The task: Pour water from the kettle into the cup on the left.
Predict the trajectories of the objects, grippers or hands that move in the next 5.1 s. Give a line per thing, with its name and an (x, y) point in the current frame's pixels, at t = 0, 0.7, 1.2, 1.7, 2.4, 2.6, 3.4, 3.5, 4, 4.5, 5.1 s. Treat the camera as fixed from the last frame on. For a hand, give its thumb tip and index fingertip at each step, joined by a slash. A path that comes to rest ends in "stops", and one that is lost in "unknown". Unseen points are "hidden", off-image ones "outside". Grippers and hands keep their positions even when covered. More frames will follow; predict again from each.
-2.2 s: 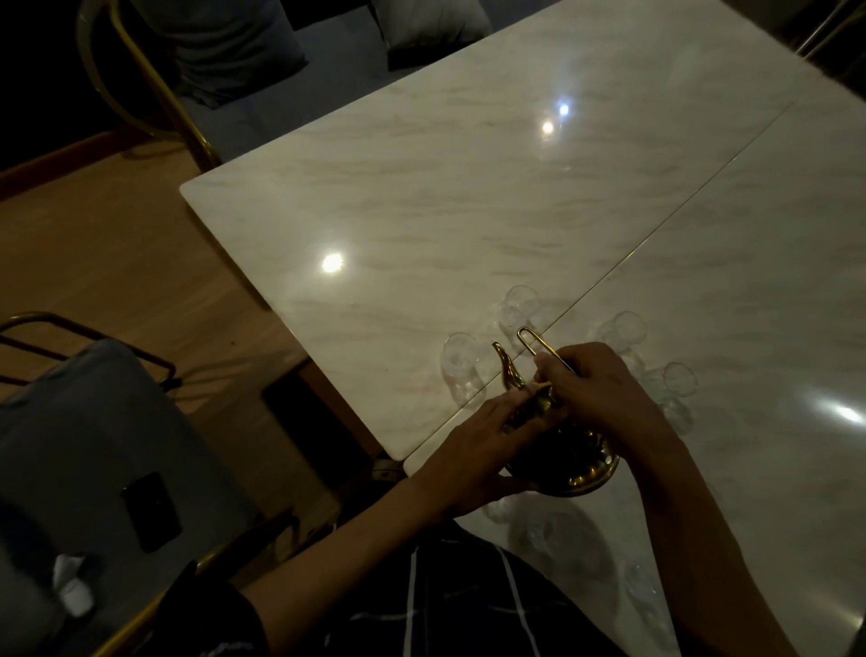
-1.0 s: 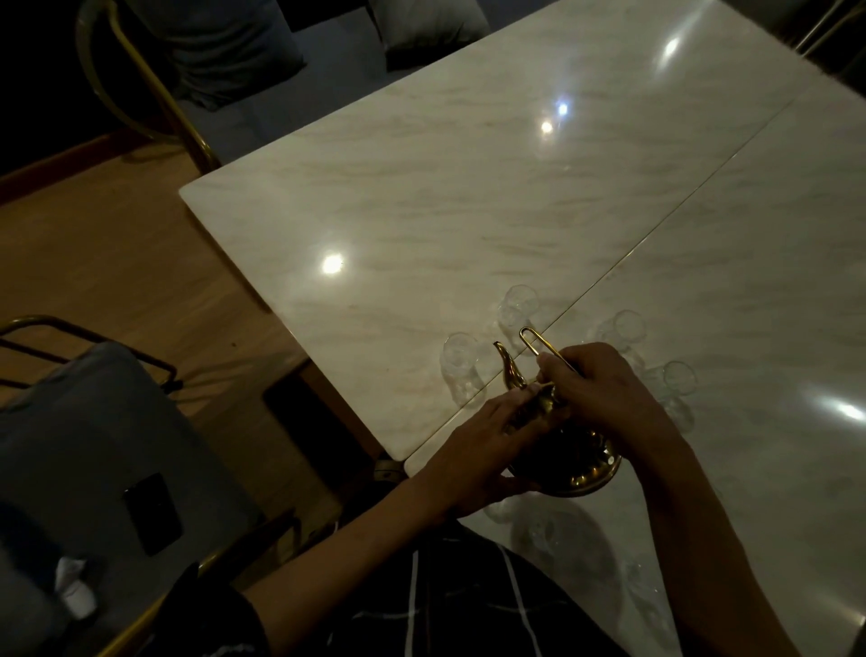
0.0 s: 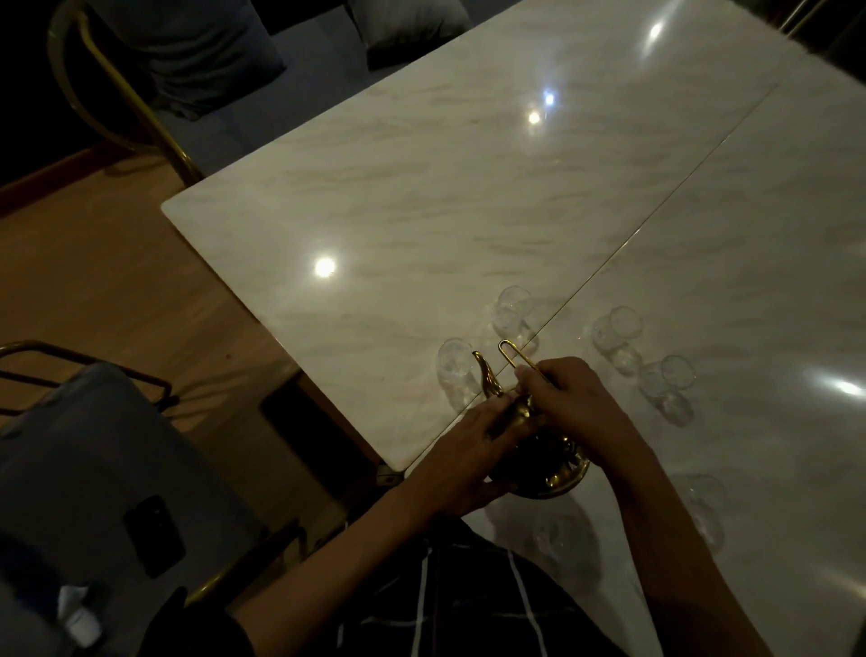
golden kettle: (537, 447) (569, 392) (584, 356) (602, 346) (624, 342) stops
left hand: (518, 481)/(537, 411) (545, 427)/(574, 364) (557, 390)/(588, 330) (571, 383)/(604, 323) (592, 384)/(621, 320) stops
right hand: (520, 364)/(521, 401) (580, 310)/(567, 341) (591, 273)/(576, 300) (605, 261)/(593, 288) (620, 248)/(609, 282) stops

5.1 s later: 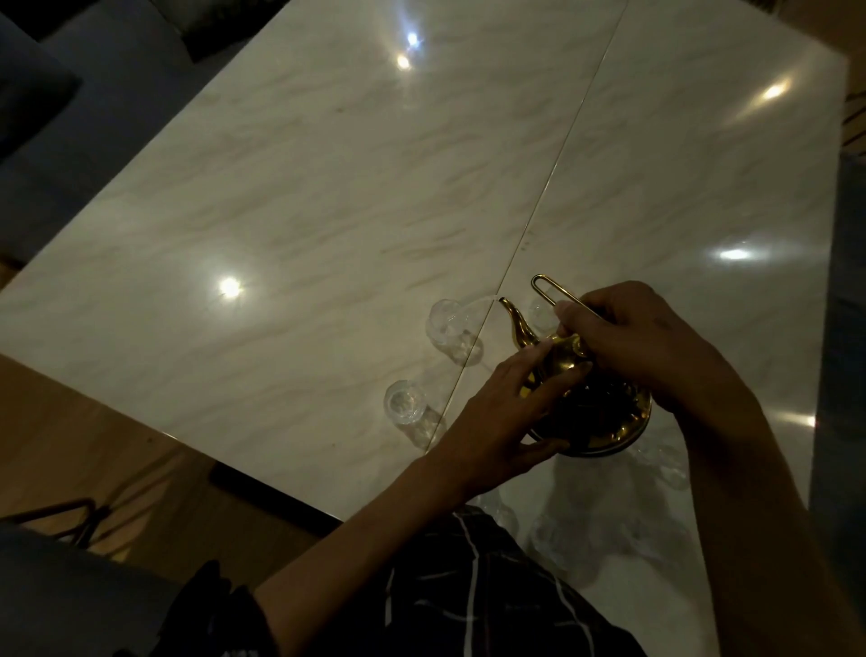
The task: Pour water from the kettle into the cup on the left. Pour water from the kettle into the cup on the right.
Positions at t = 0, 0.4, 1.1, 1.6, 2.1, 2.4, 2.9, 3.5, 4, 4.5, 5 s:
golden kettle: (587, 396) (588, 397) (553, 397) (529, 392) (573, 393) (630, 389) (676, 377) (702, 378) (725, 376) (734, 377) (741, 375)
left hand: (564, 438)/(575, 364) (563, 440)/(576, 365) (532, 438)/(548, 366) (513, 430)/(525, 368) (550, 425)/(577, 368) (597, 412)/(628, 361) (637, 402)/(667, 347) (666, 405)/(690, 345) (691, 403)/(716, 339) (696, 405)/(723, 338) (702, 403)/(729, 337)
right hand: (557, 298)/(555, 337) (558, 298)/(557, 337) (533, 305)/(529, 342) (516, 317)/(513, 351) (587, 321)/(576, 349) (641, 309)/(629, 334) (679, 287)/(664, 307) (706, 280)/(692, 303) (723, 271)/(715, 295) (732, 270)/(718, 294) (735, 267)/(728, 291)

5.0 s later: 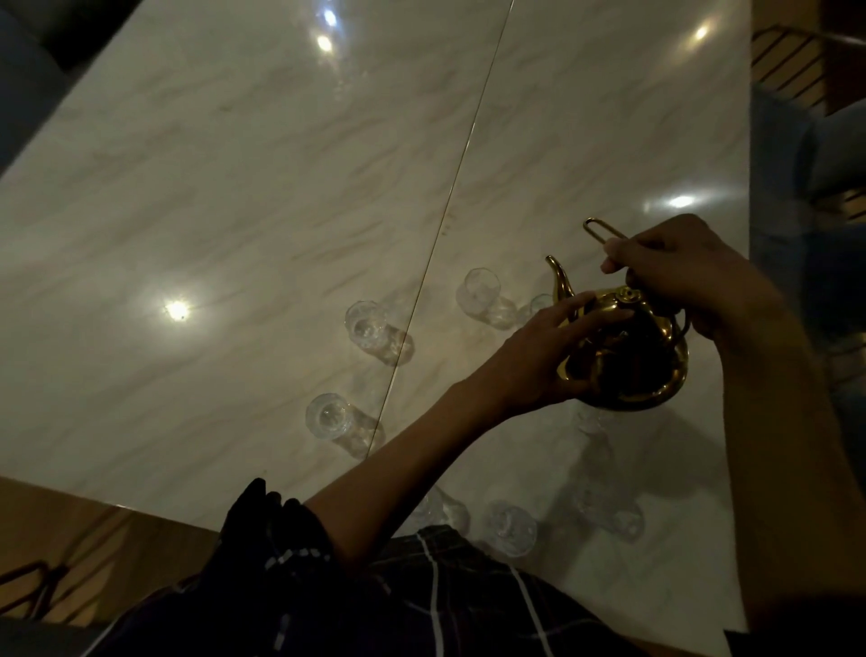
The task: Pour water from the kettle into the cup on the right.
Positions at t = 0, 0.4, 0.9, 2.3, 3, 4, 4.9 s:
golden kettle: (625, 351) (633, 352) (635, 352) (632, 352) (611, 355) (597, 374) (687, 399)
left hand: (598, 382)/(616, 311) (605, 387)/(622, 312) (606, 384)/(624, 311) (604, 387)/(619, 314) (586, 389)/(602, 317) (565, 403)/(591, 345) (660, 426)/(674, 369)
right hand: (604, 239)/(599, 266) (610, 238)/(604, 265) (613, 238)/(611, 267) (610, 241)/(603, 270) (590, 250)/(585, 276) (602, 290)/(596, 316) (668, 315)/(654, 325)

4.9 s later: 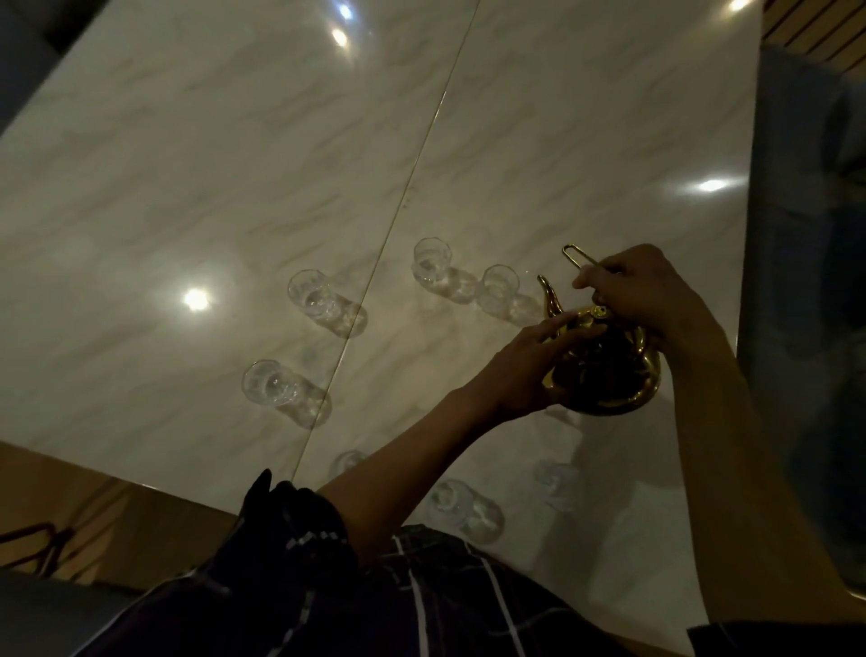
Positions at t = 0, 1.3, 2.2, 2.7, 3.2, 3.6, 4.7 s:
golden kettle: (604, 360) (638, 359) (653, 360) (665, 358) (661, 356) (657, 353) (648, 349)
left hand: (578, 390)/(595, 329) (597, 387)/(626, 318) (606, 392)/(639, 312) (619, 389)/(650, 313) (618, 388)/(647, 311) (612, 386)/(643, 310) (609, 382)/(637, 307)
right hand: (582, 268)/(571, 281) (612, 246)/(602, 264) (626, 238)/(617, 258) (637, 236)/(628, 254) (633, 238)/(625, 254) (629, 235)/(619, 253) (621, 237)/(614, 252)

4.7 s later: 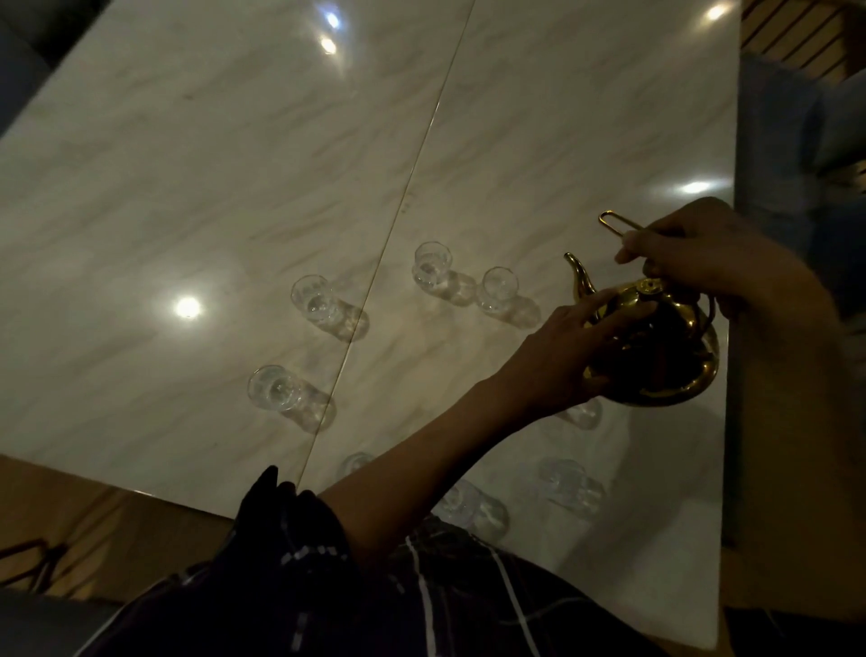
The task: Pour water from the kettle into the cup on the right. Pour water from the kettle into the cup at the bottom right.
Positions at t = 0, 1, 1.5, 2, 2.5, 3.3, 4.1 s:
golden kettle: (651, 344) (607, 353) (605, 390) (685, 481) (699, 515) (729, 543) (763, 572)
left hand: (614, 377)/(639, 304) (576, 381)/(599, 315) (573, 420)/(606, 361) (638, 499)/(681, 446) (640, 520)/(688, 467) (666, 542)/(715, 487) (688, 562)/(746, 507)
right hand: (623, 238)/(616, 251) (584, 261)/(577, 276) (614, 315)/(599, 331) (684, 392)/(670, 406) (683, 418)/(670, 428) (705, 427)/(694, 442) (742, 446)/(730, 463)

